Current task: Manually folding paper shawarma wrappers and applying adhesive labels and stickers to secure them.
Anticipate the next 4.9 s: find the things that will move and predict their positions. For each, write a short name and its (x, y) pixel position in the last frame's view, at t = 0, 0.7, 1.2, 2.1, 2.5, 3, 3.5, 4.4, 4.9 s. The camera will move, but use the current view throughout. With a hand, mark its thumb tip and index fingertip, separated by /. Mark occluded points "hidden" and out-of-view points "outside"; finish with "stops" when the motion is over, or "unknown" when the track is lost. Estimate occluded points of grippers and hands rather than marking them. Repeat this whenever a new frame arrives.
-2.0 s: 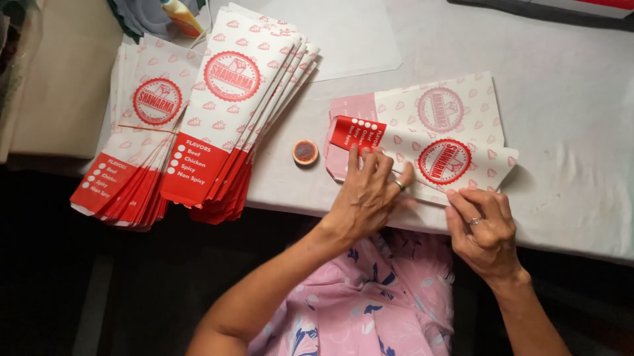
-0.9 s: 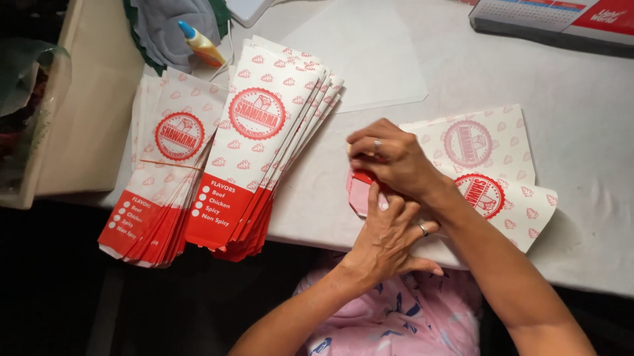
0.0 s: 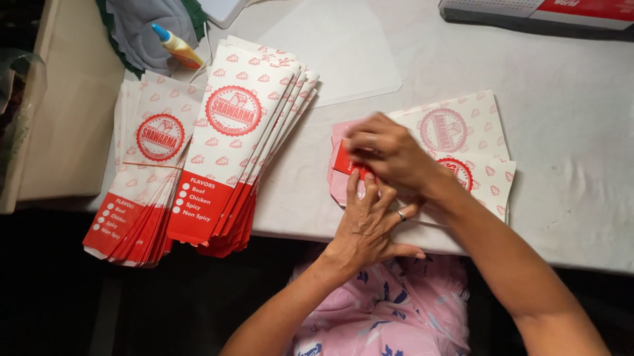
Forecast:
small round orange-rimmed creasing cap: hidden (490, 221) (584, 213) (585, 215) (582, 216) (583, 215) (583, 214) (589, 215) (589, 215)
red and white shawarma wrapper: (436, 175) (424, 176) (424, 172) (212, 141) (211, 150) stops
left hand: (424, 259)/(420, 202) (384, 211)/(426, 190) (399, 185)/(431, 182) (186, 180)/(190, 172) (242, 178)/(223, 176) (341, 197)/(333, 190) (373, 218)/(368, 198) (371, 209)/(369, 199) (371, 208)/(366, 195)
right hand: (349, 159)/(350, 150) (486, 228)/(490, 224) (571, 208)/(577, 207) (562, 210)/(578, 202) (557, 210)/(572, 203) (560, 209)/(573, 203) (559, 208)/(579, 200) (535, 220)/(540, 217) (458, 228)/(460, 224)

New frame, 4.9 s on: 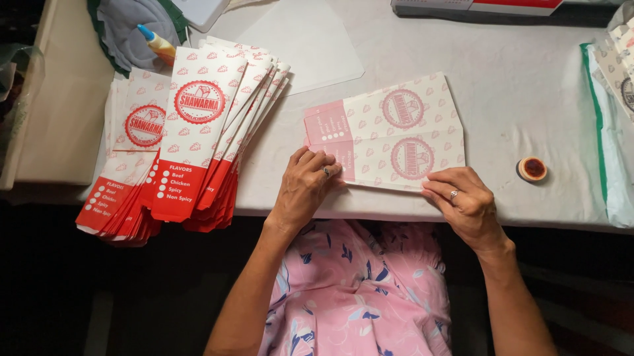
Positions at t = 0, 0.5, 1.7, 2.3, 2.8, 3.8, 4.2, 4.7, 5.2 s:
left hand: (345, 181)/(340, 169) (346, 180)/(341, 167) (345, 176)/(342, 167) (326, 175)/(321, 174) (326, 166)/(317, 171) (324, 163)/(319, 158) (335, 181)/(340, 170) (372, 220)/(368, 174) (369, 229)/(372, 176)
right hand: (423, 189)/(424, 185) (415, 188)/(419, 181) (357, 179)/(361, 178) (355, 178)/(359, 180) (357, 173)/(363, 173) (358, 172)/(369, 170) (386, 175)/(394, 176) (386, 177)/(394, 173) (415, 180)/(419, 182)

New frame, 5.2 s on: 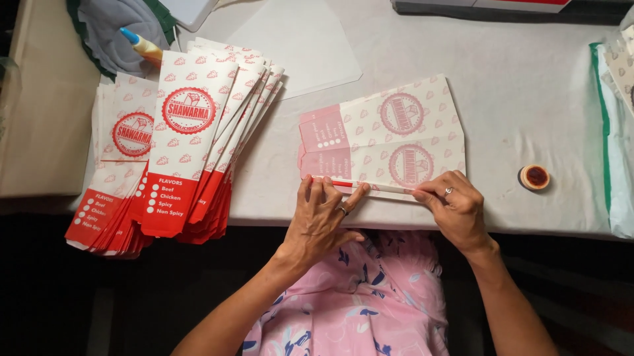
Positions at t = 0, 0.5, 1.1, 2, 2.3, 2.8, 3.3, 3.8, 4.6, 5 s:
small round orange-rimmed creasing cap: (534, 177) (534, 177) (534, 177) (433, 200) (399, 192) (405, 194) (364, 189) (336, 185) hidden hidden
left hand: (364, 239)/(367, 186) (363, 237)/(376, 184) (362, 235)/(373, 185) (359, 229)/(371, 183) (361, 232)/(372, 185) (364, 228)/(368, 184) (367, 224)/(355, 177) (357, 192)/(354, 175) (360, 186)/(356, 173) (289, 177)/(288, 151)
right hand: (411, 190)/(415, 192) (421, 192)/(434, 191) (449, 191)/(462, 191) (419, 205)/(427, 191) (386, 196)/(391, 188) (389, 198)/(396, 186) (354, 199)/(367, 162) (384, 198)/(387, 190) (385, 195)/(387, 190) (386, 192)/(389, 186)

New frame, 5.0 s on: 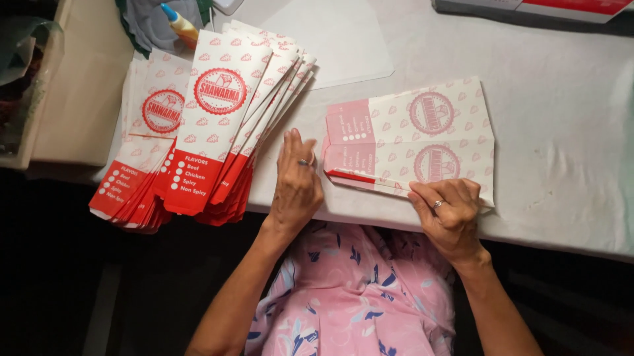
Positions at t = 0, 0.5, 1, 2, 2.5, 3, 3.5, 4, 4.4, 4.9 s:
red and white shawarma wrapper: (411, 141) (411, 142) (409, 138) (408, 145) (413, 154) stops
left hand: (311, 168)/(314, 141) (343, 173)/(340, 178) (385, 204)/(383, 185) (398, 201)/(384, 167) (393, 197)/(383, 172) (357, 163)/(357, 163) (352, 157)/(356, 162) (353, 162)/(362, 164) (368, 172)/(369, 168) (385, 185)/(395, 167)
right hand: (409, 191)/(413, 185) (412, 189)/(415, 188) (410, 186)/(411, 183) (418, 88)/(425, 89) (395, 174)/(402, 177) (399, 175)/(404, 176) (460, 190)/(456, 189) (461, 190)/(457, 189) (463, 194)/(448, 190) (432, 215)/(441, 188)

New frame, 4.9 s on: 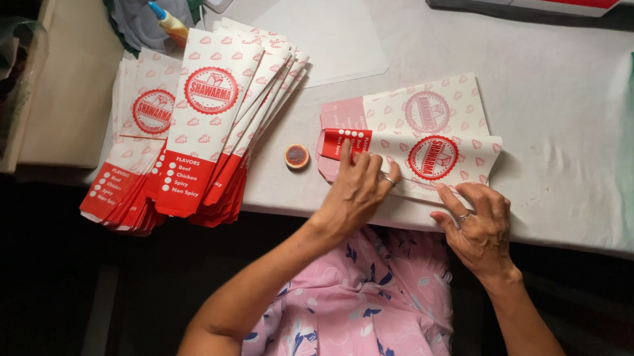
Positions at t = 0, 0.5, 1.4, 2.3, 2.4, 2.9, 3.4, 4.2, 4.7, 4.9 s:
small round orange-rimmed creasing cap: (296, 156) (296, 156) hidden (321, 137) (344, 146) (463, 191) (400, 135) (543, 160) stops
red and white shawarma wrapper: (411, 155) (420, 156) (419, 153) (414, 152) (413, 155) (409, 155) (407, 155) (410, 155) (244, 89) (216, 120)
left hand: (383, 184)/(393, 165) (406, 231)/(403, 176) (402, 232)/(405, 188) (404, 229)/(399, 187) (404, 232)/(402, 172) (403, 231)/(410, 169) (400, 234)/(411, 172) (386, 173)/(415, 163) (201, 118)/(211, 114) (249, 149)/(187, 129)
right hand: (429, 214)/(439, 186) (356, 163)/(357, 156) (323, 144)/(316, 132) (315, 145)/(307, 134) (364, 140)/(357, 127) (461, 198)/(464, 184) (389, 140)/(389, 126) (536, 166)/(549, 147) (535, 163)/(542, 153) (542, 165)/(545, 152)

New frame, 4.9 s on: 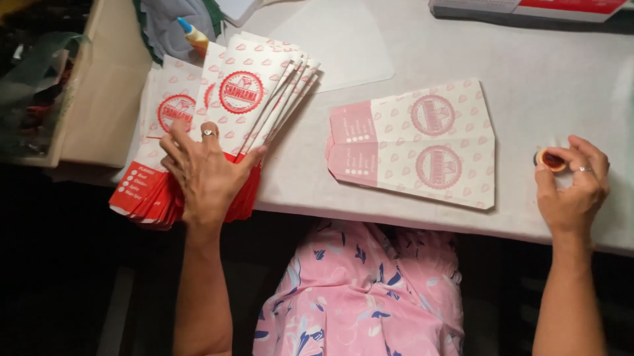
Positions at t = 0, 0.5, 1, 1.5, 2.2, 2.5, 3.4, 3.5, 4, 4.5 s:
left hand: (264, 147)/(208, 128) (261, 160)/(220, 134) (344, 168)/(335, 137) (380, 182)/(380, 176) (381, 180)/(378, 177) (379, 181)/(378, 177) (378, 171)/(379, 172) (379, 173)/(379, 172) (349, 172)/(346, 170) (345, 165)/(339, 167)
right hand: (548, 164)/(551, 151) (435, 196)/(440, 186) (438, 197)/(441, 187) (439, 191)/(437, 188) (404, 187)/(406, 184) (399, 184)/(401, 182) (390, 181)/(397, 176) (390, 181)/(393, 180) (387, 182)/(390, 182) (387, 174)/(392, 179)

